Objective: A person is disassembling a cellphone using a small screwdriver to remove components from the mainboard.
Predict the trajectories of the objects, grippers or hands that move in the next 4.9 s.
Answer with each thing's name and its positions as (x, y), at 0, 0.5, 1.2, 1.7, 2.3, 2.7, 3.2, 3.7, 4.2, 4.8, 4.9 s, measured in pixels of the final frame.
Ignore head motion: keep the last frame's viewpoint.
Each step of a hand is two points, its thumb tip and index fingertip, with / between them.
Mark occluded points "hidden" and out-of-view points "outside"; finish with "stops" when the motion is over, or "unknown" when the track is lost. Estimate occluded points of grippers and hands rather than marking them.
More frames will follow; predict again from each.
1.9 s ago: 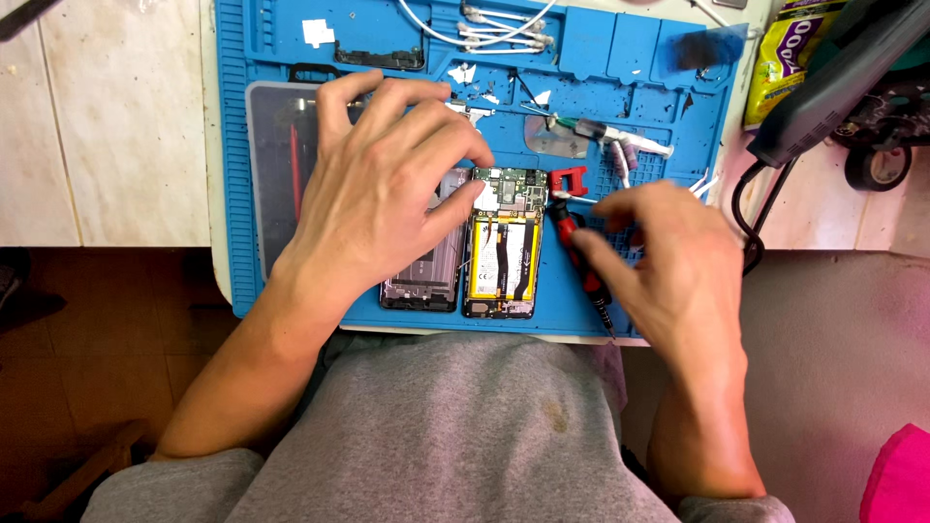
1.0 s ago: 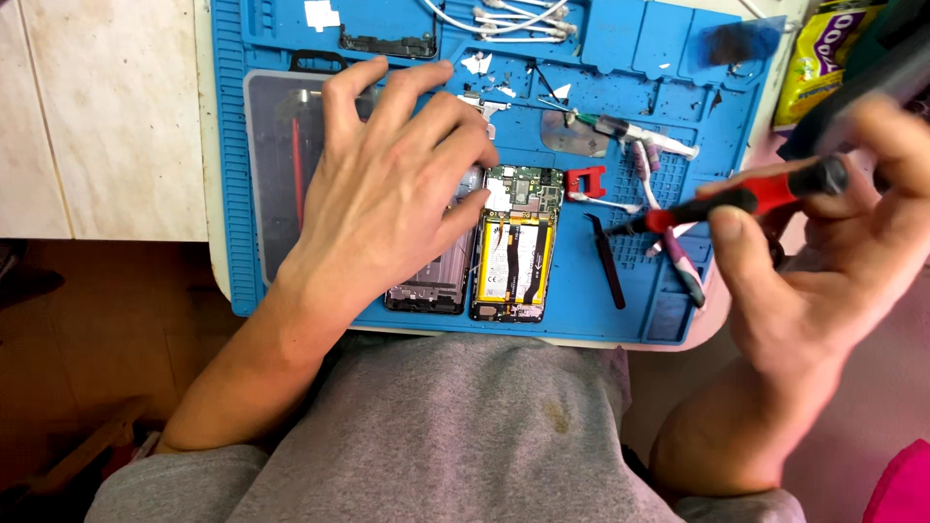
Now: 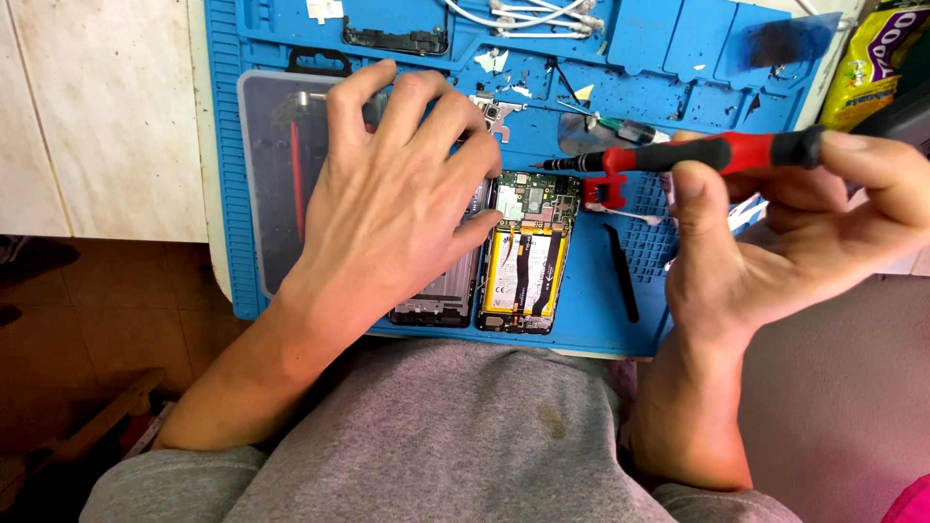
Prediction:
red and black screwdriver: (683, 155) (627, 158) (620, 156) (619, 157) (620, 156) (615, 157) (617, 156) (616, 154) (618, 156) (539, 180) (546, 187)
left hand: (491, 200)/(469, 169) (490, 200)/(469, 172) (491, 200)/(469, 168) (490, 201)/(469, 167) (489, 200)/(469, 170) (489, 202)/(469, 167) (488, 202)/(469, 166) (490, 202)/(472, 163) (489, 197)/(471, 161) (510, 156)/(526, 103) (531, 184)/(571, 140)
right hand: (691, 166)/(841, 157) (629, 165)/(763, 148) (622, 158)/(752, 142) (621, 160)/(753, 145) (622, 166)/(755, 149) (620, 165)/(749, 144) (623, 162)/(750, 140) (622, 158)/(746, 140) (623, 160)/(750, 145) (568, 253)/(572, 170) (583, 264)/(579, 181)

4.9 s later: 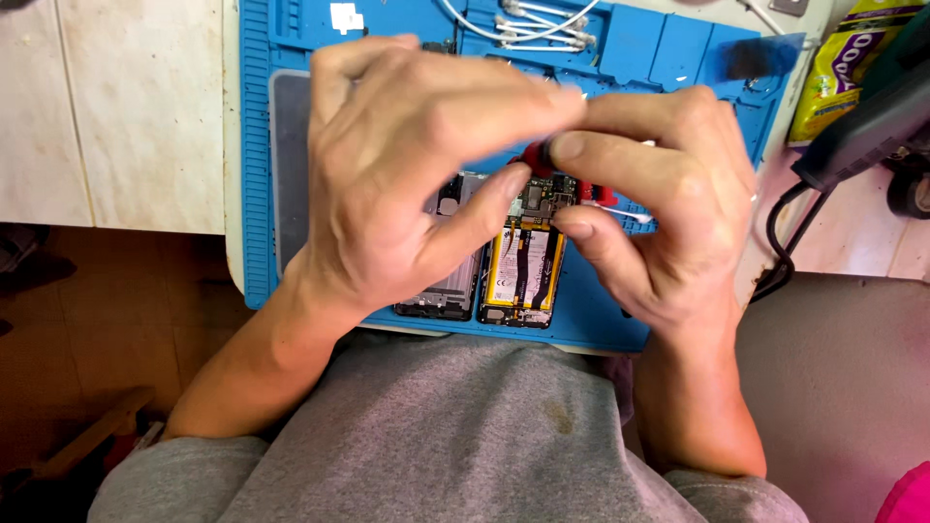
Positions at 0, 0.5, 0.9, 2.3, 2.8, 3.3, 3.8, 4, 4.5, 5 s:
red and black screwdriver: (541, 155) (564, 192) hidden (615, 223) (632, 226) (649, 195) (645, 194) (641, 192) (635, 193) (630, 195)
left hand: (528, 149)/(561, 109) (552, 197)/(560, 185) (555, 200)/(565, 199) (621, 249)/(612, 222) (607, 258)/(602, 168) (505, 206)/(569, 190) (501, 205)/(576, 189) (511, 204)/(571, 182) (507, 205)/(558, 180) (518, 210)/(557, 180)
right hand: (573, 218)/(569, 153) (614, 252)/(637, 139) (651, 231)/(727, 144) (580, 247)/(605, 227) (594, 245)/(642, 245) (624, 230)/(675, 237) (620, 227)/(670, 232) (618, 228)/(668, 232) (612, 228)/(663, 232) (606, 227)/(658, 231)

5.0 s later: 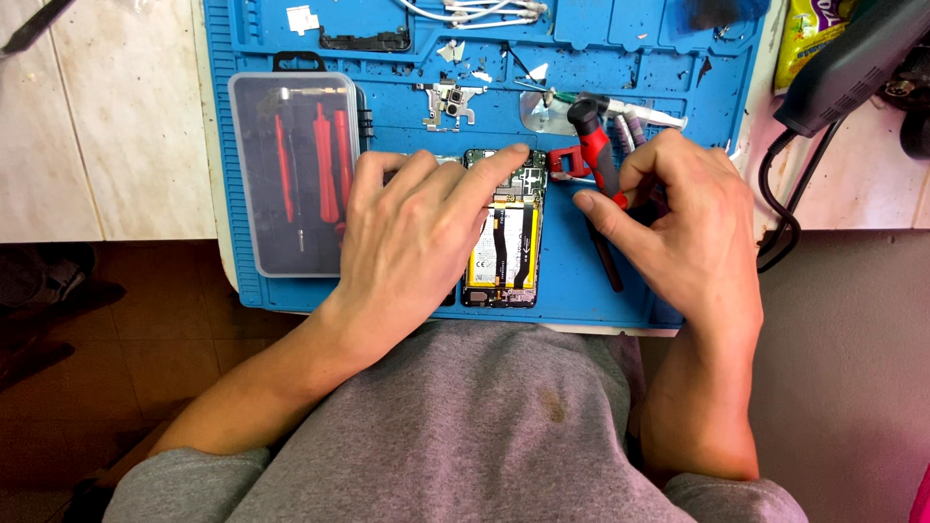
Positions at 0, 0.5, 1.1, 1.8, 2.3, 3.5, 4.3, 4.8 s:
red and black screwdriver: (602, 161) (601, 164) (597, 162) (652, 149) (683, 157) (704, 228) (593, 271) (569, 310)
opened phone with mainboard and battery: (503, 228) (503, 228) (503, 228) (503, 228) (503, 228) (505, 228) (509, 234) (517, 251)
red magnetizer block: (567, 163) (567, 163) (567, 163) (567, 163) (567, 163) (588, 128) (593, 123) (584, 140)
left hand: (484, 185)/(516, 150) (481, 190)/(514, 154) (434, 158)/(440, 126) (477, 199)/(508, 150) (485, 221)/(513, 133) (481, 304)/(530, 146) (485, 304)/(541, 154) (484, 299)/(537, 196)
right hand: (581, 197)/(633, 196) (581, 199)/(632, 198) (583, 197)/(635, 196) (620, 176)/(677, 193) (639, 172)/(673, 164) (651, 207)/(655, 191) (610, 246)/(576, 221) (546, 233)/(576, 252)

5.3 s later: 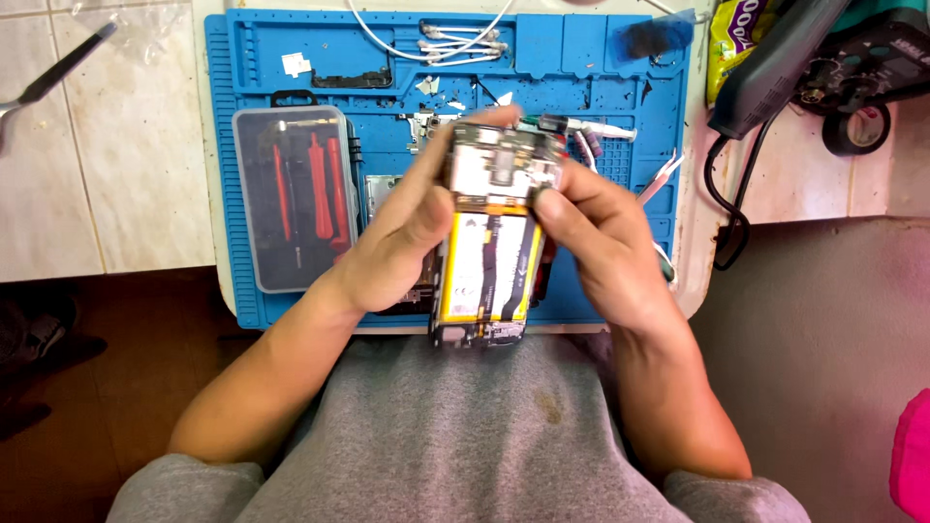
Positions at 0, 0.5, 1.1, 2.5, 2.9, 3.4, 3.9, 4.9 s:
opened phone with mainboard and battery: (493, 235) (444, 226) (418, 212) (422, 209) (436, 220) (438, 236) (410, 227) (418, 229)
left hand: (442, 202)/(511, 116) (368, 125)/(506, 101) (335, 110)/(477, 79) (342, 102)/(483, 87) (370, 122)/(502, 105) (385, 162)/(497, 127) (341, 155)/(460, 114) (366, 162)/(470, 126)
right hand: (546, 200)/(524, 213) (492, 227)/(478, 227) (473, 246)/(458, 267) (480, 246)/(484, 267) (503, 207)/(511, 240) (490, 203)/(515, 241) (463, 225)/(476, 232) (481, 213)/(482, 226)

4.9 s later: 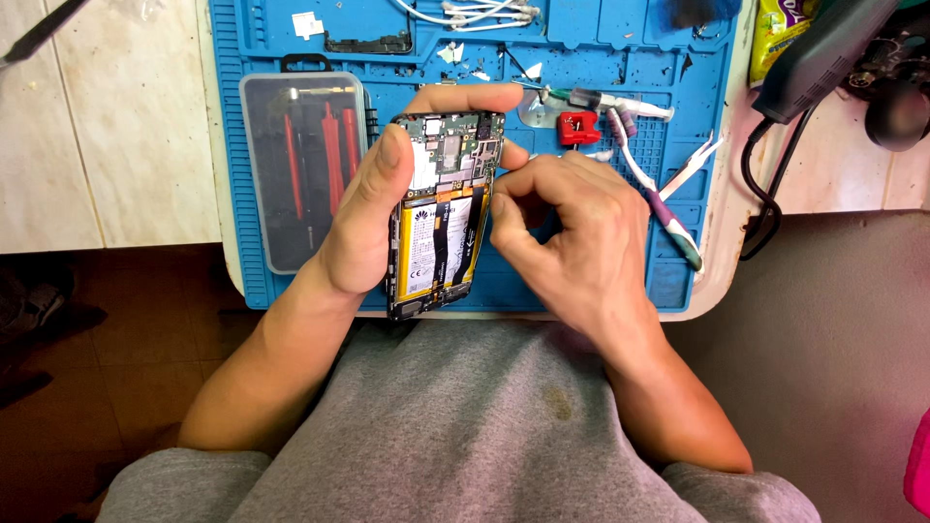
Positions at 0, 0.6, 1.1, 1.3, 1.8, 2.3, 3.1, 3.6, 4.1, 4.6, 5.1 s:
red and black screwdriver: (566, 205) (566, 205) (566, 205) (566, 205) (566, 205) (566, 205) (566, 205) (566, 205) (565, 196) (555, 267) (555, 267)
left hand: (397, 141)/(504, 102) (399, 140)/(504, 97) (399, 137)/(504, 99) (395, 139)/(501, 102) (380, 102)/(488, 71) (356, 102)/(492, 71) (362, 113)/(498, 86) (389, 138)/(495, 95) (421, 158)/(492, 101) (416, 149)/(493, 97) (401, 130)/(496, 99)
right hand: (507, 197)/(508, 213) (514, 197)/(519, 211) (503, 161)/(541, 143) (498, 159)/(540, 131) (514, 177)/(554, 139) (501, 186)/(541, 144) (504, 182)/(538, 149) (501, 158)/(552, 124) (507, 159)/(516, 122) (514, 157)/(538, 120) (505, 148)/(539, 118)

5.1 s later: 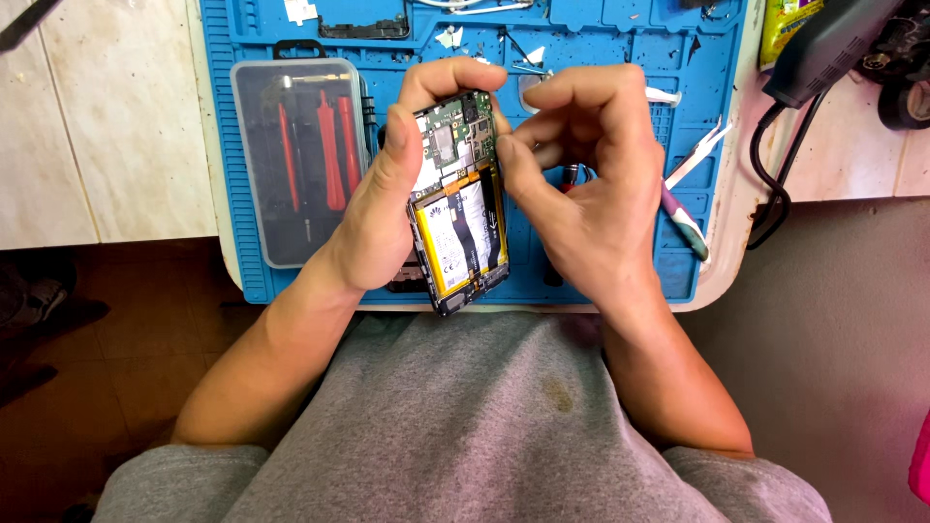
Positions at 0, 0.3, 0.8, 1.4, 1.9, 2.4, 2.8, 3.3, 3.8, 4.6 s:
opened phone with mainboard and battery: (456, 199) (451, 199) (443, 193) (438, 193) (443, 205) (441, 207) (447, 213) (447, 213) (452, 214) (455, 216)
left hand: (397, 118)/(497, 84) (374, 100)/(490, 74) (352, 88)/(479, 66) (343, 77)/(483, 66) (358, 79)/(500, 84) (362, 81)/(499, 95) (376, 84)/(508, 102) (381, 85)/(513, 110) (389, 95)/(519, 118) (402, 109)/(521, 114)
right hand: (507, 136)/(542, 104) (529, 138)/(562, 111) (507, 193)/(520, 207) (493, 204)/(513, 208) (499, 195)/(505, 203) (507, 187)/(522, 201) (503, 177)/(510, 181) (510, 173)/(528, 180) (513, 176)/(521, 185) (519, 166)/(528, 187)

